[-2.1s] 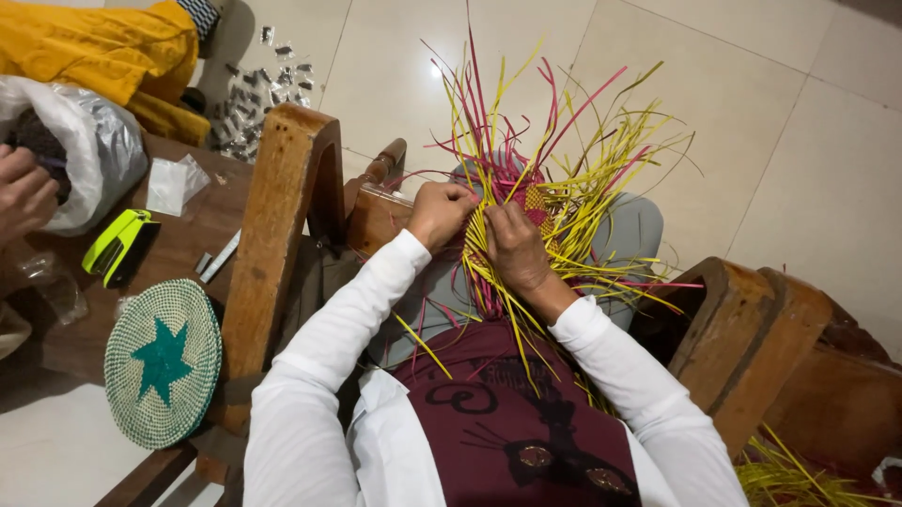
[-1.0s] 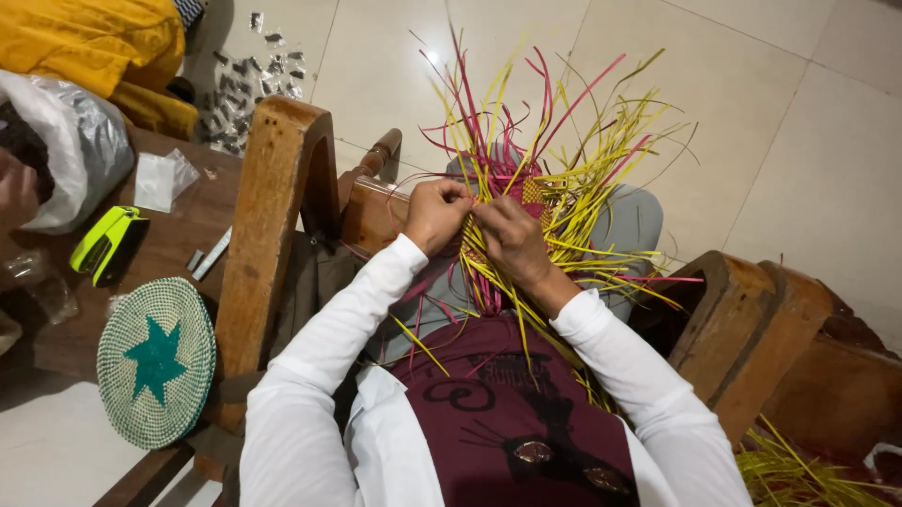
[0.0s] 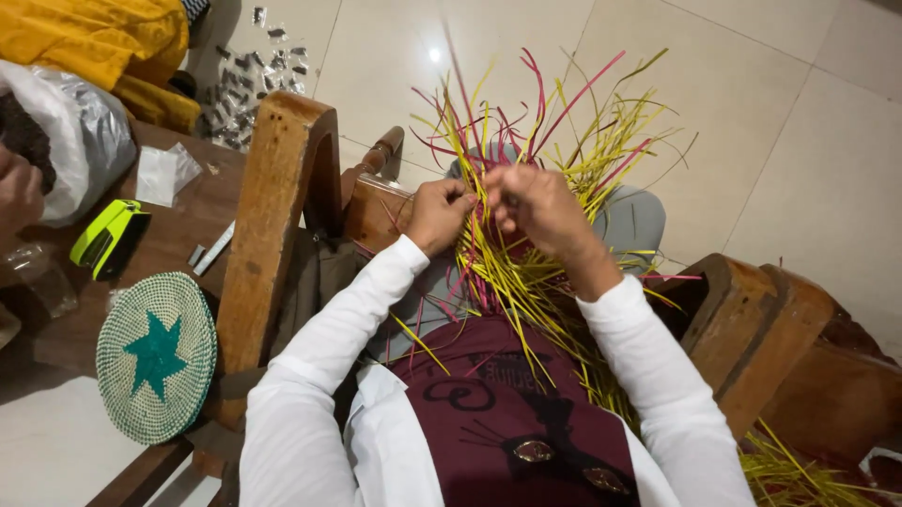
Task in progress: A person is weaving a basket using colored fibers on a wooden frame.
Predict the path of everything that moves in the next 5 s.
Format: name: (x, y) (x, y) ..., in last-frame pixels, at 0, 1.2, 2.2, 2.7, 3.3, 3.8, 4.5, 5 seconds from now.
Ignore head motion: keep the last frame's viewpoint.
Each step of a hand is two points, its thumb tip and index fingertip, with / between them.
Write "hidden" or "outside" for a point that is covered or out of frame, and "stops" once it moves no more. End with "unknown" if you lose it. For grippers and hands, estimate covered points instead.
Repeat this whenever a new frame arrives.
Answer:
left hand: (473, 199)/(471, 203) (471, 194)/(465, 208) (462, 204)/(469, 209) (461, 206)/(469, 206) (458, 205)/(463, 208) (470, 185)/(469, 179) (468, 198)/(467, 195) (468, 195)/(469, 193)
right hand: (507, 171)/(491, 177) (484, 225)/(481, 224) (483, 212)/(466, 201) (471, 212)/(461, 205) (466, 211)/(469, 211) (461, 231)/(472, 228) (475, 211)/(491, 207) (480, 204)/(487, 199)

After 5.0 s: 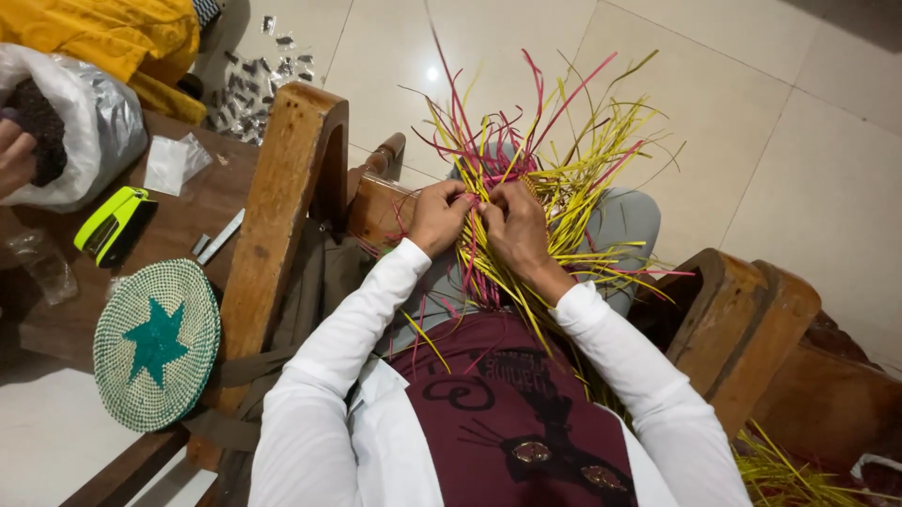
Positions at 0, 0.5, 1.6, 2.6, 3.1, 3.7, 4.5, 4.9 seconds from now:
pink and yellow unfinished woven basket: (505, 207) (505, 206) (518, 207) (508, 213) (521, 218) (534, 240) stops
single long yellow fiber strand: hidden hidden hidden (633, 379) (637, 375) (600, 283) (553, 274) (556, 229)
left hand: (471, 198)/(472, 196) (470, 199)/(473, 200) (511, 234)/(490, 178) (498, 233)/(478, 182) (507, 242)/(489, 190) (577, 269)/(584, 287) (538, 287)/(546, 285) (489, 302)/(503, 312)
right hand: (483, 206)/(490, 201) (476, 212)/(478, 211) (695, 345)/(692, 325) (640, 393)/(635, 402) (650, 382)/(644, 382) (598, 279)/(593, 265) (568, 267)/(555, 257) (653, 173)/(642, 166)

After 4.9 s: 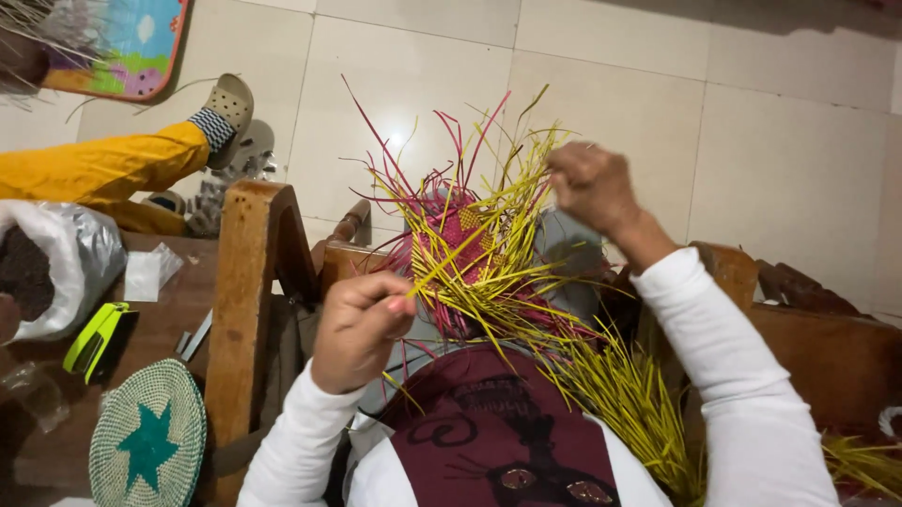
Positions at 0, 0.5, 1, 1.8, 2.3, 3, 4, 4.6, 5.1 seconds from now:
pink and yellow unfinished woven basket: (458, 242) (458, 242) (458, 242) (458, 242) (458, 242) (458, 242) (437, 246) (432, 251) (428, 253)
single long yellow fiber strand: (472, 235) (404, 210) (347, 28) (436, 199) (443, 257) (460, 248) (433, 247) hidden hidden
left hand: (401, 303)/(419, 310) (257, 291)/(268, 293) (464, 232)/(460, 218) (339, 215)/(346, 199) (446, 267)/(441, 267) (434, 271)/(440, 271) (426, 247)/(425, 247) (420, 242)/(417, 251) (417, 241)/(421, 248)
right hand: (560, 172)/(549, 168) (653, 146)/(643, 146) (465, 212)/(463, 208) (542, 188)/(537, 187) (449, 265)/(437, 253) (496, 229)/(504, 224) (437, 239)/(435, 244) (441, 242)/(446, 236) (427, 255)/(427, 254)

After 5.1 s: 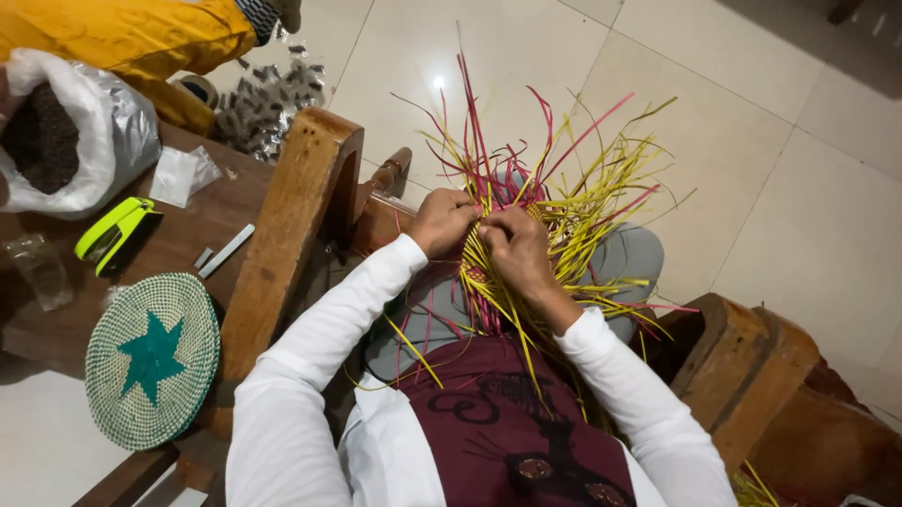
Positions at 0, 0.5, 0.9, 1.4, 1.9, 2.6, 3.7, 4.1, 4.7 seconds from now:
left hand: (476, 212)/(476, 219) (475, 211)/(480, 218) (487, 224)/(479, 217) (481, 214)/(472, 215) (483, 210)/(476, 218) (497, 224)/(489, 229) (473, 228)/(475, 224) (486, 221)/(482, 218) (478, 229)/(477, 227)

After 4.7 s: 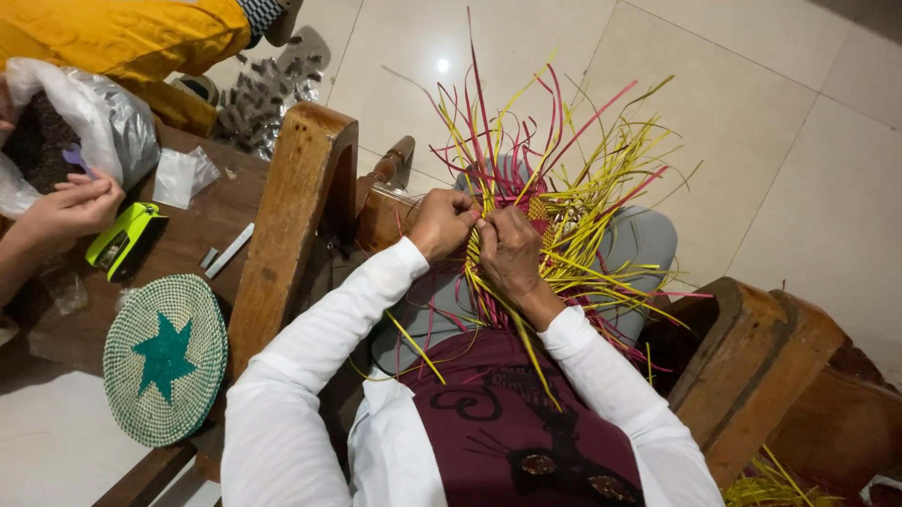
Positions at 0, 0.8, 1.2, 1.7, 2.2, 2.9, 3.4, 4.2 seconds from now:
right hand: (482, 219)/(486, 224) (487, 216)/(484, 219) (484, 231)/(473, 223) (488, 224)/(488, 227) (519, 169)/(499, 181) (480, 244)/(479, 231) (479, 247)/(478, 234) (476, 224)/(482, 219)

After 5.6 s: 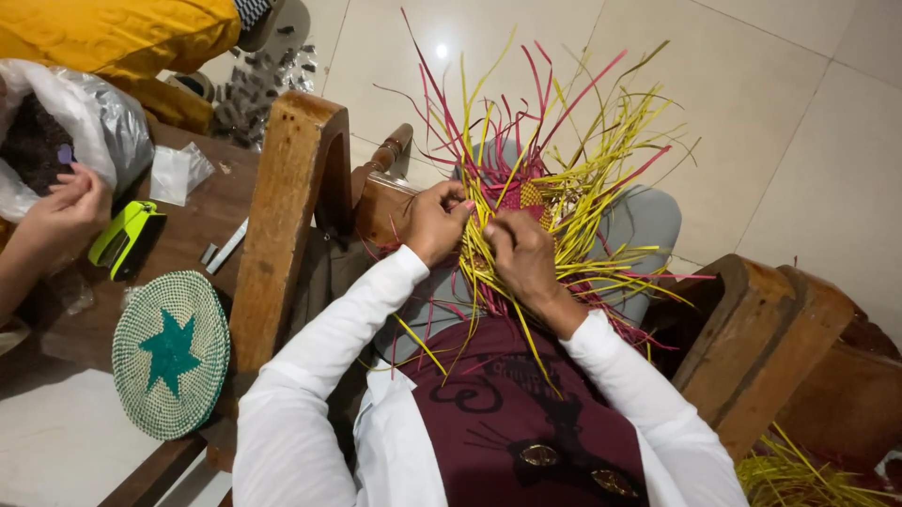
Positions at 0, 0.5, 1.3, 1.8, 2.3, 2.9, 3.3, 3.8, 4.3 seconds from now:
left hand: (470, 205)/(467, 199) (474, 213)/(481, 201) (449, 191)/(445, 197) (390, 141)/(365, 145) (466, 200)/(466, 196) (467, 199)/(464, 197) (460, 205)/(466, 204) stops
right hand: (489, 227)/(491, 226) (489, 218)/(488, 215) (489, 208)/(488, 206) (484, 204)/(492, 208) (484, 204)/(490, 209) (481, 206)/(489, 211) (462, 211)/(464, 188) (461, 213)/(467, 194) (460, 223)/(466, 207)

